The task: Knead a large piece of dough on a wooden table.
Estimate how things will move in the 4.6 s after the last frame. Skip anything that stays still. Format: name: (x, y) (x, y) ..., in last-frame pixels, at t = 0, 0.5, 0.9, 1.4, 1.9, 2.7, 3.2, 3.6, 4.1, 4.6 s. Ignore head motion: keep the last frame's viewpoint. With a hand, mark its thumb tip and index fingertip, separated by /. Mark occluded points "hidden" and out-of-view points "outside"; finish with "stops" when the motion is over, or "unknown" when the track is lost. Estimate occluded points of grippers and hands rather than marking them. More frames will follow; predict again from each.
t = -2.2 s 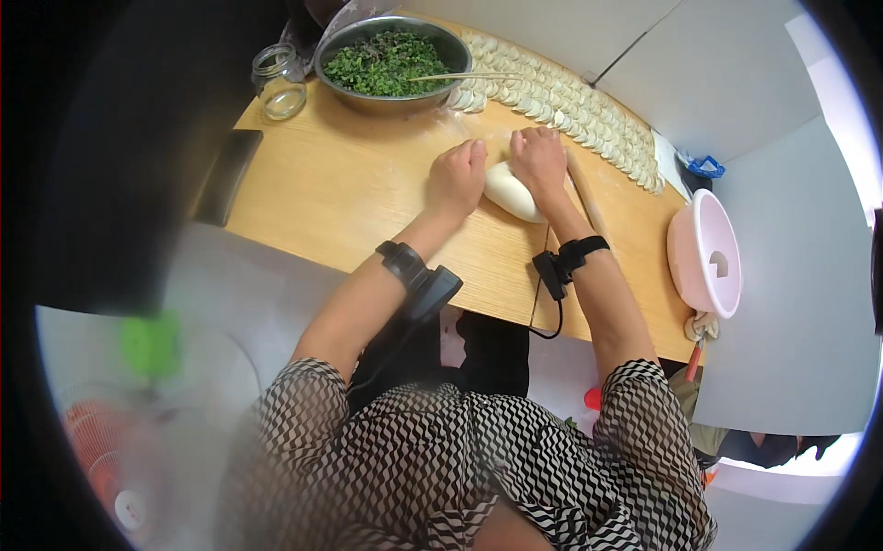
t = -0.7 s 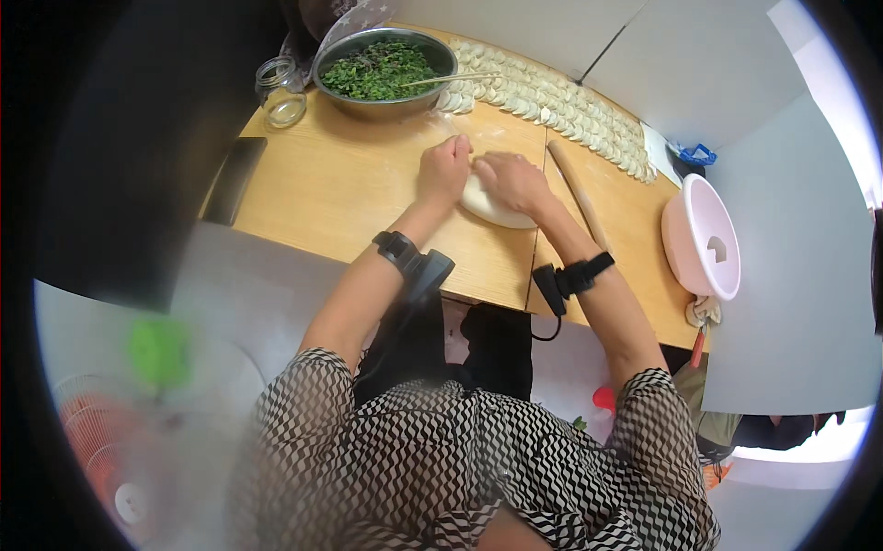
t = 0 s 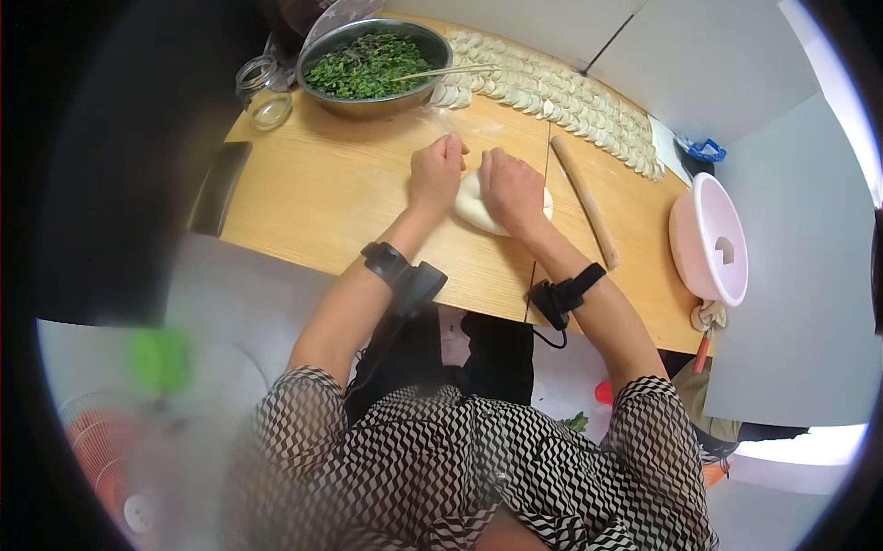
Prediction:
large lump of white dough: (502, 202) (503, 184) (505, 234) (500, 210) (511, 186) (511, 220) (509, 205) (511, 201) (506, 230) (510, 191)
right hand: (483, 161)/(494, 170) (479, 132)/(487, 138) (475, 248)/(489, 232) (490, 159)/(499, 167) (553, 110)/(539, 118) (493, 198)/(502, 171) (499, 151)/(514, 170) (517, 155)/(509, 166) (485, 216)/(492, 202) (502, 136)/(510, 142)

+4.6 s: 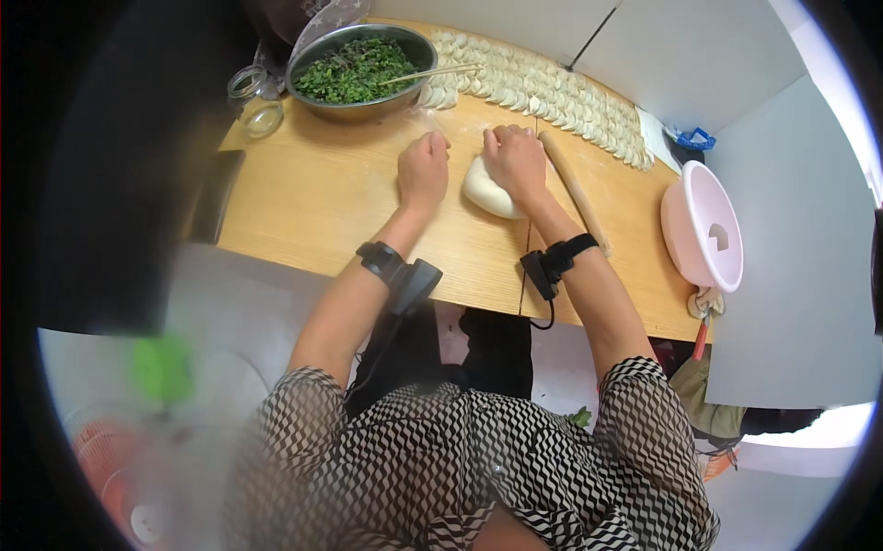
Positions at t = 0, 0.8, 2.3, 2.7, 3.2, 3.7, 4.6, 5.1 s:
large lump of white dough: (498, 187) (503, 228) (505, 213) (502, 180) (504, 178) (503, 190) (486, 198) (499, 231)
right hand: (486, 134)/(495, 140) (479, 224)/(491, 207) (481, 194)/(493, 183) (489, 122)/(501, 108) (542, 129)/(552, 129) (492, 162)/(507, 150) (474, 142)/(486, 157) (470, 224)/(481, 208)

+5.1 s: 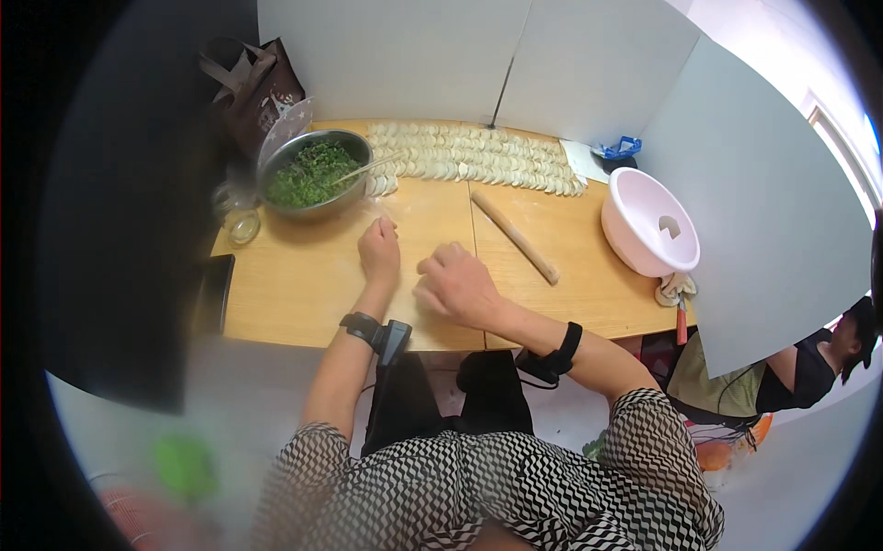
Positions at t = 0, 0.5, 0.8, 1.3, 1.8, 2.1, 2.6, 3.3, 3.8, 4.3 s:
large lump of white dough: (448, 289) (441, 273) (439, 256) (457, 299) (444, 270) (442, 252) (441, 271) (444, 254) (443, 243) (434, 254)
right hand: (421, 290)/(428, 274) (418, 242)/(431, 246) (412, 217)/(423, 218) (437, 311)/(438, 283) (420, 248)/(424, 237) (418, 206)/(426, 201) (406, 277)/(416, 262) (416, 214)/(427, 221) (456, 186)/(462, 192) (428, 247)/(437, 218)

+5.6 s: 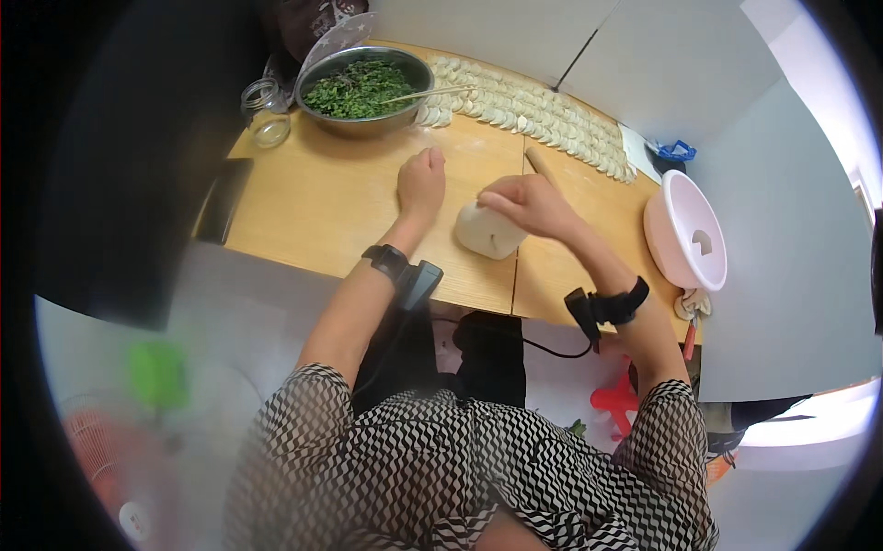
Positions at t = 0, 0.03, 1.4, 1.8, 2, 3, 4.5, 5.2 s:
large lump of white dough: (491, 226) (490, 227) (499, 230) (492, 202) (495, 190) (503, 224) (479, 217) (487, 217)
right hand: (484, 198)/(483, 196) (481, 203)/(484, 197) (470, 223)/(475, 207) (472, 159)/(484, 168) (477, 140)/(486, 141) (485, 208)/(487, 201) (456, 206)/(459, 185) (469, 224)/(469, 196)

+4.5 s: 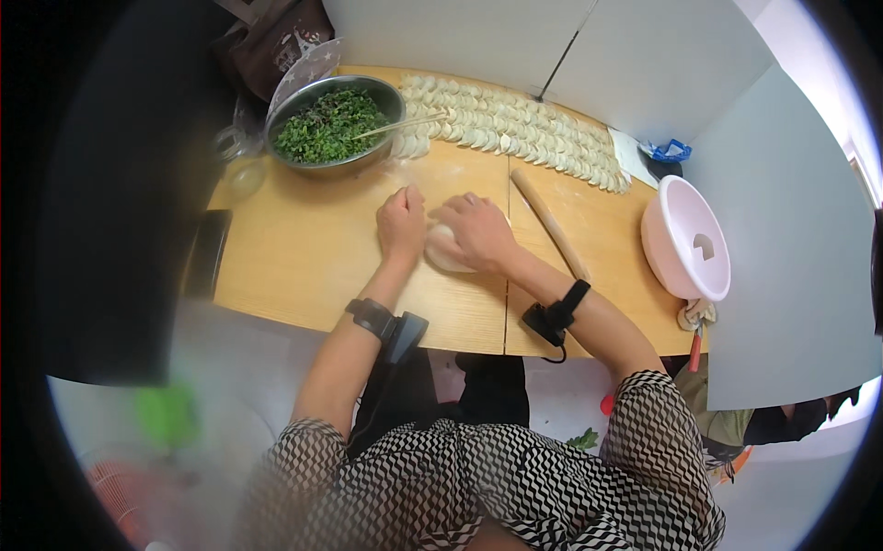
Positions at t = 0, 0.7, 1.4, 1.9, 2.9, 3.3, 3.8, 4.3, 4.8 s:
large lump of white dough: (461, 247) (466, 249) (479, 254) (479, 254) (466, 268) (461, 239) (461, 225) (461, 243) (468, 260)
right hand: (435, 240)/(438, 217) (447, 260)/(446, 231) (492, 134)/(506, 137) (493, 134)/(503, 141) (454, 281)/(463, 246) (450, 185)/(461, 179) (466, 197)/(488, 199) (467, 244)/(481, 217) (442, 235)/(453, 224)

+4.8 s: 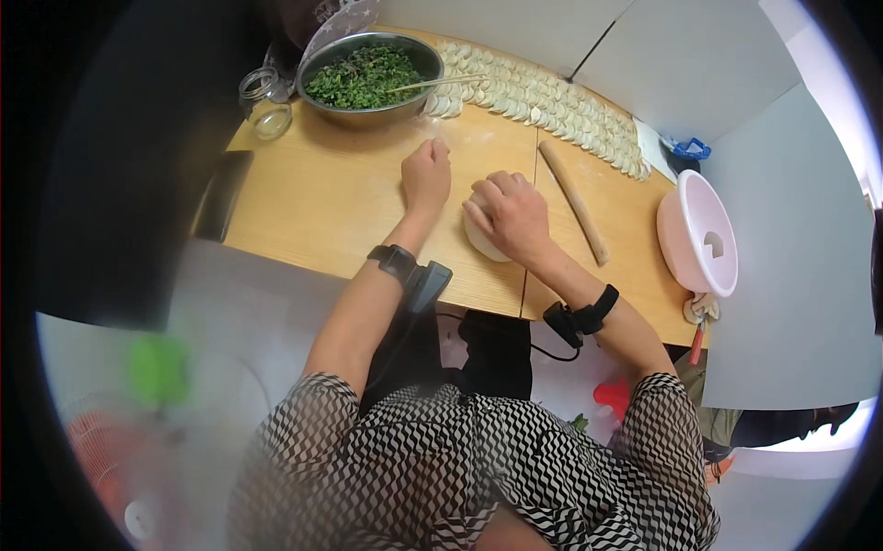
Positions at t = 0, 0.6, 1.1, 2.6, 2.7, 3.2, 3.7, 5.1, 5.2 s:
large lump of white dough: (495, 229) (498, 206) (501, 239) (496, 212) (496, 205) (498, 211) (505, 225) (492, 240) (492, 231)
right hand: (474, 199)/(484, 190) (477, 163)/(480, 169) (475, 228)/(483, 211) (479, 182)/(491, 190) (481, 162)/(491, 176) (459, 207)/(464, 194) (474, 223)/(484, 219) (470, 197)/(478, 198) (475, 181)/(484, 191)

